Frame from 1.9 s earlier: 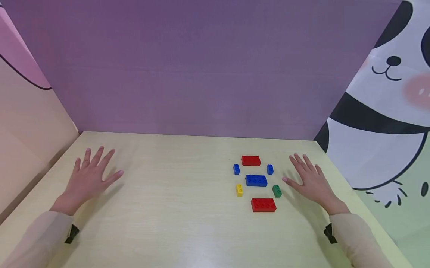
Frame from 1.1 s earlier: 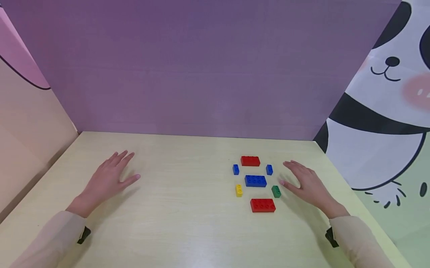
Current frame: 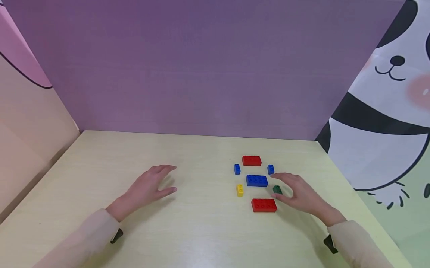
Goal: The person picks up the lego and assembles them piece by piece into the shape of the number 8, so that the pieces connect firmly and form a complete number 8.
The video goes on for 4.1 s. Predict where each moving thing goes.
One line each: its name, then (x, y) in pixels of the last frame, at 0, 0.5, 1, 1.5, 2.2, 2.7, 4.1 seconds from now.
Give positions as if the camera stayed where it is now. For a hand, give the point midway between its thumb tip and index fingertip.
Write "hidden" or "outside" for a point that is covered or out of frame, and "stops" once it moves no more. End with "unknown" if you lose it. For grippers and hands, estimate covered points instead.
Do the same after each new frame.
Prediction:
left hand: (186, 177) (199, 177) (214, 179) (227, 181) (239, 178) (245, 181) (249, 188)
right hand: (278, 184) (276, 188) (275, 193) (275, 197) (275, 202) unknown

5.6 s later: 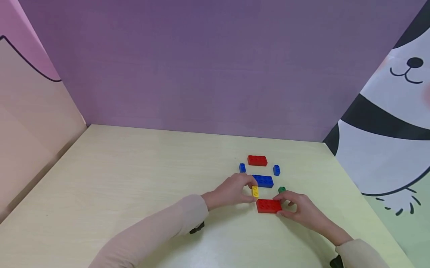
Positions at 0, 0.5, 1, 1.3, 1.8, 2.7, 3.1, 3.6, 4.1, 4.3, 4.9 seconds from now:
small yellow lego brick: (255, 192) (261, 197) (262, 200) stops
left hand: (263, 192) (269, 197) (271, 200) stops

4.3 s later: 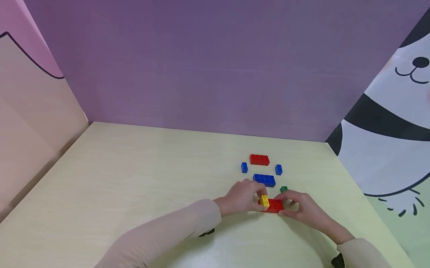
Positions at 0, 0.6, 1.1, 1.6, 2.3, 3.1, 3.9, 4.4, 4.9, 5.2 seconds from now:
right hand: (283, 204) (283, 204) (283, 203) (283, 203) (285, 199) (290, 185) (290, 190) stops

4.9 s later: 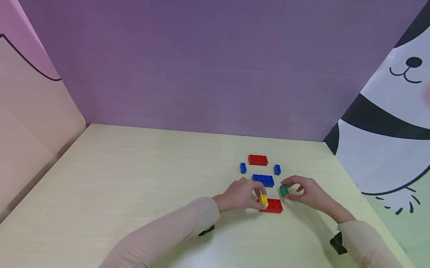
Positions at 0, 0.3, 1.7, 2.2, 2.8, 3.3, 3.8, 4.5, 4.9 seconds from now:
small green lego brick: (284, 191) (284, 191) (279, 202) stops
right hand: (289, 188) (288, 190) (283, 200) stops

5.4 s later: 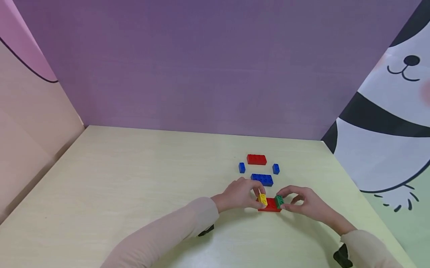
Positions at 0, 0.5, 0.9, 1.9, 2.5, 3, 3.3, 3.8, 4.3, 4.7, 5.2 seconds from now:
left hand: (271, 200) (271, 200) (271, 200) (271, 200) (271, 199) (267, 190) (265, 182) (263, 177) stops

